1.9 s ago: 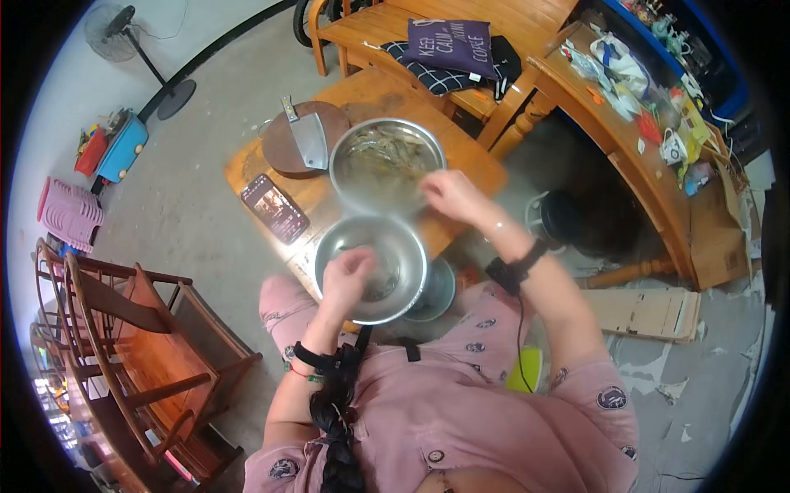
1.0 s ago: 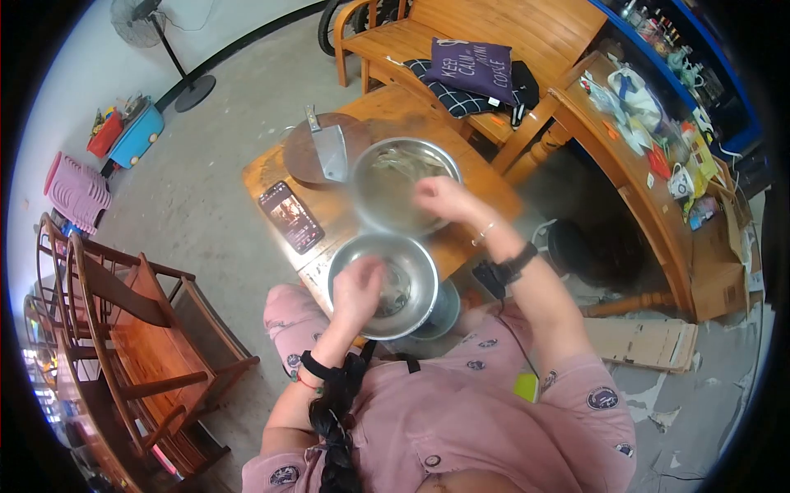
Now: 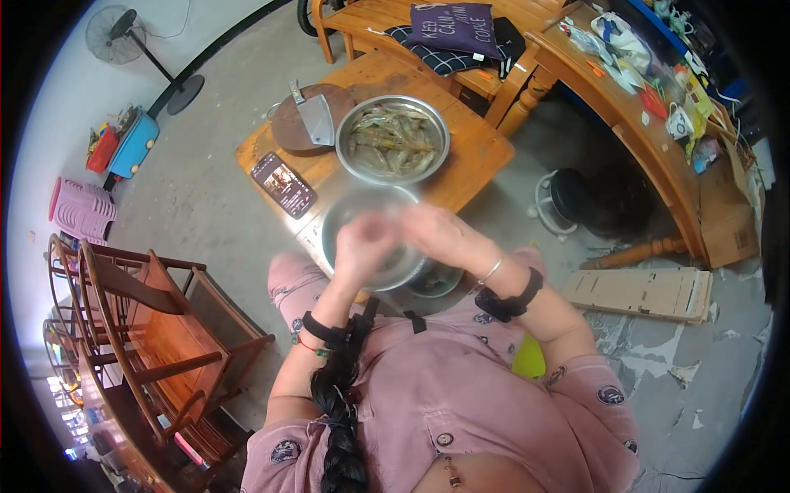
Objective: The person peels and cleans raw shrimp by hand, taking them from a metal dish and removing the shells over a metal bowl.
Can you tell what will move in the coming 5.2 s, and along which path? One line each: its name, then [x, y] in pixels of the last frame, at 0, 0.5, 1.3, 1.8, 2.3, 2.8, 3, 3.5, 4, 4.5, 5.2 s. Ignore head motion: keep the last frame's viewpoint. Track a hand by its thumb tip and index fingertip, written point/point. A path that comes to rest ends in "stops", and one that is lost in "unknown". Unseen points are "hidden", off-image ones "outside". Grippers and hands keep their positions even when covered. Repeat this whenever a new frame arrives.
left hand: [392, 227]/[386, 220] [399, 222]/[392, 220] [396, 221]/[393, 214] [391, 217]/[393, 214] [392, 226]/[381, 216] [376, 219]/[381, 222] [380, 218]/[389, 217] [401, 227]/[397, 226] [382, 230]/[384, 234] [386, 235]/[382, 237] [397, 243]/[395, 241]
right hand: [405, 230]/[402, 218] [409, 233]/[411, 221] [406, 231]/[415, 221] [399, 228]/[408, 222] [395, 231]/[402, 224] [379, 235]/[388, 225] [386, 241]/[391, 228] [405, 237]/[394, 226] [392, 236]/[398, 229] [394, 241]/[397, 233] [399, 246]/[405, 236]

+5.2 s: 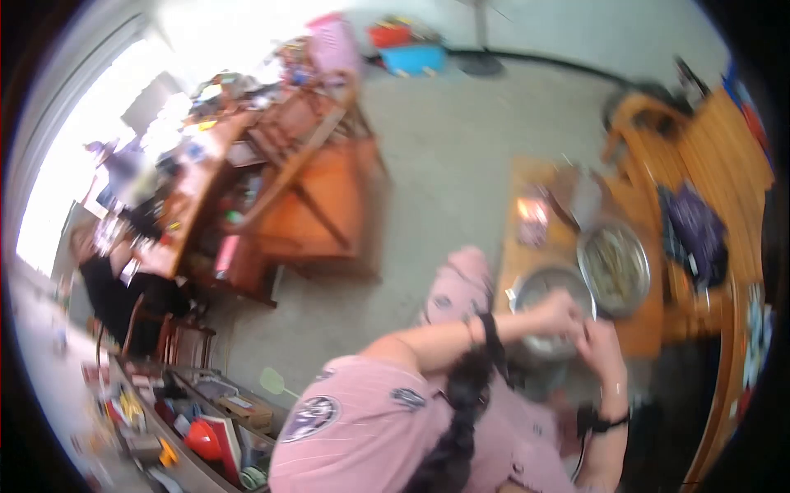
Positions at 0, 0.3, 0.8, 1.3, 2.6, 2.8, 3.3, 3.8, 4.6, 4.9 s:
raw grey shrimp: [580, 325] [573, 339] [574, 329] [574, 325] [554, 319] [555, 318] [564, 319] [566, 324] [573, 322] [571, 320]
left hand: [578, 328]/[575, 326] [575, 331]/[576, 333] [579, 320]/[576, 330] [580, 314]/[577, 325] [564, 310]/[568, 304] [560, 315]/[555, 319] [563, 311]/[561, 314] stops
right hand: [576, 331]/[584, 330] [576, 337]/[583, 335] [579, 331]/[586, 332] [576, 327]/[583, 327] [584, 369]/[586, 370] [590, 355]/[594, 353] [573, 325]/[579, 318] [572, 328]/[578, 326] [580, 327]/[583, 320] [577, 325]/[582, 317]

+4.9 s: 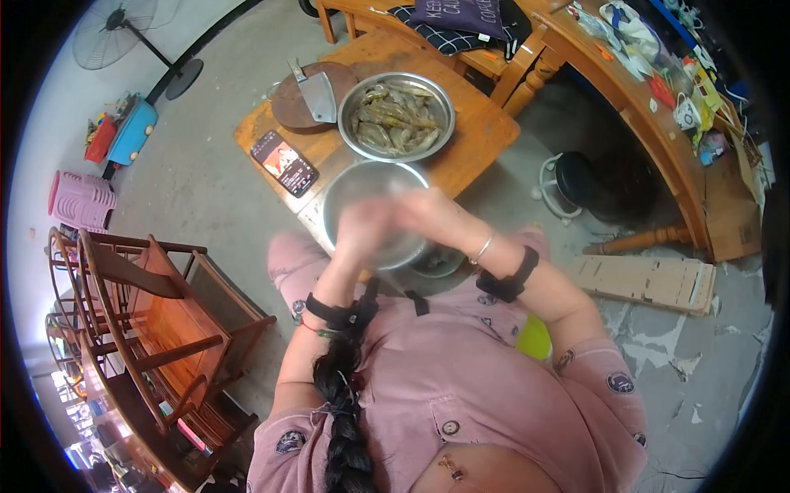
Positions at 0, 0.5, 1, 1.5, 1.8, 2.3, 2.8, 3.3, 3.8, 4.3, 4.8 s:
raw grey shrimp: [395, 212] [394, 206] [383, 205] [392, 207] [393, 209] [396, 208] [397, 209] [392, 201] [403, 198] [397, 199] [394, 198]
right hand: [400, 214]/[397, 203] [402, 206]/[392, 194] [391, 205]/[382, 195] [395, 212]/[390, 198] [396, 218]/[386, 201] [400, 206]/[400, 205] [403, 204]/[403, 203] [398, 200]/[392, 192] [408, 195]/[397, 192] [405, 207]/[395, 196] [403, 197]/[396, 194]

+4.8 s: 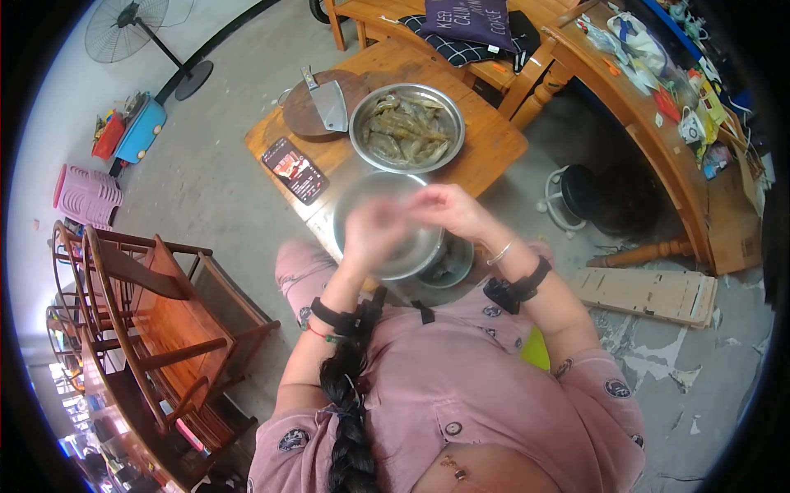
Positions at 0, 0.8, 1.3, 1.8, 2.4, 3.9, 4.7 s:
raw grey shrimp: [405, 210] [412, 214] [412, 216] [420, 219] [416, 223] [389, 220] [406, 221]
left hand: [403, 216]/[398, 207] [408, 215]/[400, 205] [401, 215]/[394, 208] [408, 213]/[403, 205] [403, 211]/[401, 205] [391, 212]/[390, 208] [403, 215]/[401, 223]
right hand: [414, 209]/[407, 206] [417, 205]/[409, 204] [417, 202]/[409, 203] [420, 205]/[415, 205] [419, 214]/[415, 214] [467, 216]/[464, 212] [411, 223]/[412, 217]

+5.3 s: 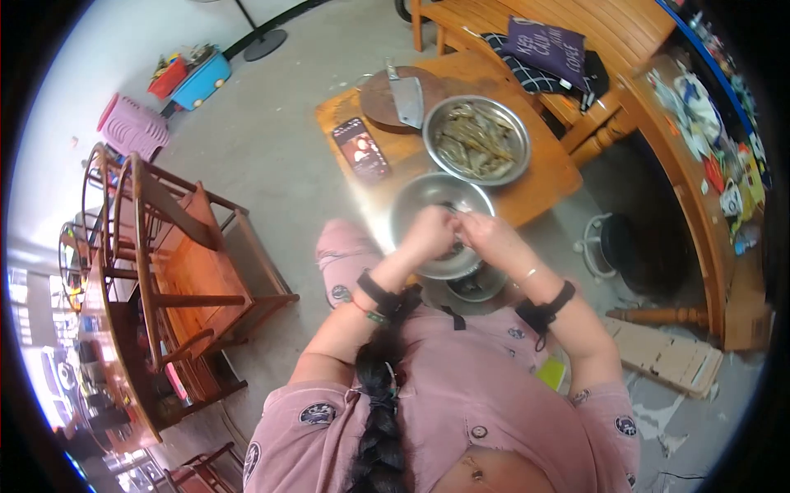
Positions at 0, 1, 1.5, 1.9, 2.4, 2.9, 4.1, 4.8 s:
raw grey shrimp: [454, 222] [463, 228] [459, 224] [460, 224] [463, 223] [462, 223] [489, 221] [458, 214]
left hand: [454, 217]/[452, 227] [464, 219]/[464, 228] [457, 214]/[457, 227] [457, 217]/[458, 225] [461, 217]/[460, 229] [462, 215]/[463, 229] [474, 214]/[477, 207] [469, 207]/[465, 202]
right hand: [465, 232]/[461, 216] [476, 228]/[470, 220] [468, 222]/[459, 211] [470, 224]/[460, 210] [471, 222]/[464, 213] [469, 221]/[466, 215] [494, 210]/[480, 207] [493, 236]/[490, 241]

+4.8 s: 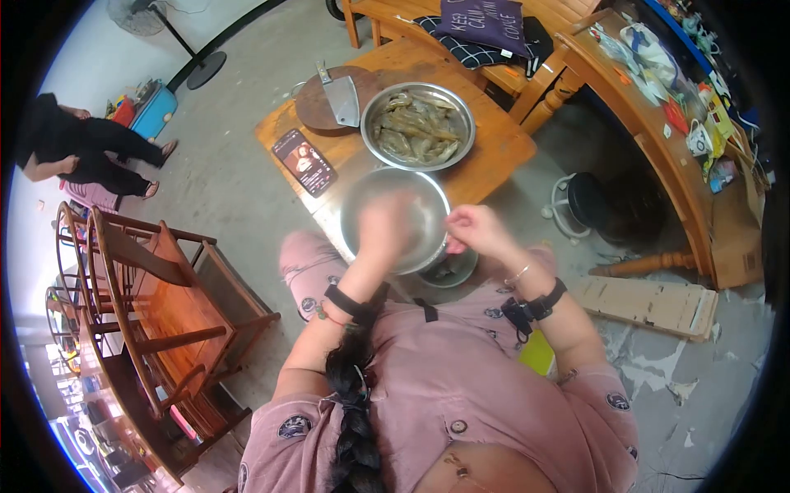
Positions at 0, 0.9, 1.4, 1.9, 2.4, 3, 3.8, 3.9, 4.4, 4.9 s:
raw grey shrimp: [402, 207] [419, 214] [418, 214] [420, 222] [421, 224] [420, 225] [427, 222] [427, 221] [441, 214] [448, 208]
left hand: [412, 198]/[407, 194] [418, 208]/[417, 217] [416, 209]/[418, 218] [415, 209]/[417, 220] [418, 212]/[420, 221] [418, 214]/[418, 224] [423, 213]/[423, 221] [423, 213]/[424, 219] [431, 214]/[435, 210] [446, 211]/[454, 201]
right hand: [443, 222]/[443, 227] [429, 215]/[424, 203] [426, 219]/[427, 212] [428, 219]/[433, 217] [429, 216]/[431, 214] [429, 218]/[425, 212] [435, 215]/[432, 215] [433, 216]/[431, 215] [446, 201]/[438, 206] [460, 195]/[454, 200]

